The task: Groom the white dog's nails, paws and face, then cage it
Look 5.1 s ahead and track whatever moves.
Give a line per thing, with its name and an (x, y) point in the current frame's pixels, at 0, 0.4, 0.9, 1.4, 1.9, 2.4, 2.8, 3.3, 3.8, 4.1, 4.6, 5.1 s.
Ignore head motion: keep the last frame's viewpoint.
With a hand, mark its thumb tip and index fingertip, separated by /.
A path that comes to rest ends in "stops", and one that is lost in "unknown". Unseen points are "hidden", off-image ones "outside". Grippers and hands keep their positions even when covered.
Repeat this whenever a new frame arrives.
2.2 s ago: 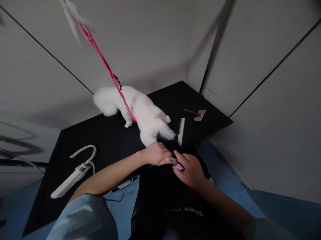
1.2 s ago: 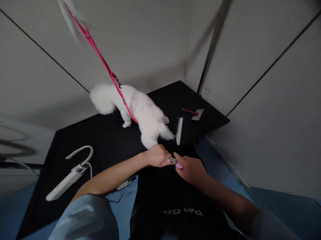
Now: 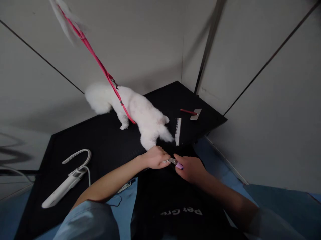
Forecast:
purple-handled nail clippers: (177, 163) (176, 161) (175, 163) (176, 160) (173, 160) (173, 158) (171, 154) (171, 155) (172, 155) (170, 154) (169, 152) (170, 151)
left hand: (171, 163)/(167, 161) (169, 158)/(167, 156) (169, 160)/(168, 159) (171, 159)/(168, 157) (162, 152)/(162, 154) (164, 156)/(163, 156) (165, 154)/(163, 151) (166, 153)/(164, 150) (164, 153)/(165, 152) (163, 151)/(164, 150) (162, 149)/(161, 148) (163, 149)/(163, 147)
right hand: (179, 165)/(174, 155) (175, 163)/(172, 151) (173, 164)/(171, 152) (175, 161)/(171, 152) (171, 162)/(168, 151) (172, 161)/(167, 152) (171, 155)/(167, 143) (171, 156)/(168, 144) (173, 158)/(174, 161) (173, 155)/(171, 156) (168, 153)/(164, 143) (170, 152)/(166, 145)

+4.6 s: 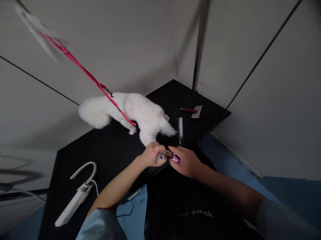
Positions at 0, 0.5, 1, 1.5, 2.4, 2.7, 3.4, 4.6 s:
purple-handled nail clippers: (174, 157) (174, 155) (175, 158) (175, 158) (175, 159) (180, 152) (181, 158) (179, 158)
left hand: (166, 156)/(164, 154) (166, 155)/(166, 153) (170, 153)/(171, 151) (171, 152)/(172, 151) (171, 154)/(171, 155) (172, 152)/(173, 151) (174, 151)/(174, 147) (176, 148)/(175, 147)
right hand: (173, 158)/(168, 148) (175, 156)/(169, 150) (175, 159)/(171, 147) (176, 158)/(172, 148) (177, 157)/(171, 146) (172, 155)/(175, 151) (175, 157)/(177, 151) (180, 161)/(177, 160)

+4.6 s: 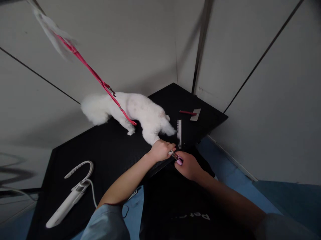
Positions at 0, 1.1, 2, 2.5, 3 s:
purple-handled nail clippers: (177, 159) (177, 158) (176, 156) (177, 157) (187, 144)
right hand: (179, 162)/(175, 161) (176, 161)/(174, 160) (177, 154)/(174, 145) (177, 156)/(173, 146) (185, 143)/(187, 140)

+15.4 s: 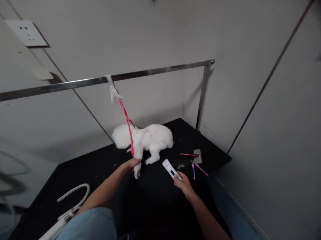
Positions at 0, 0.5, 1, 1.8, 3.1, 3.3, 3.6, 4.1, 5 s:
white electric pet trimmer: (172, 171) (181, 213) (174, 203) (164, 188) (165, 190) (165, 193) (162, 211) (161, 209) (168, 190)
fluffy white dog: (145, 139) (142, 155) stops
left hand: (144, 160)/(144, 160) (147, 185)/(144, 189) (148, 188)/(150, 185) (150, 190)/(151, 188) (152, 188)/(155, 187) (152, 187)/(154, 186) stops
right hand: (174, 179)/(174, 172) (185, 189)/(180, 194) unknown

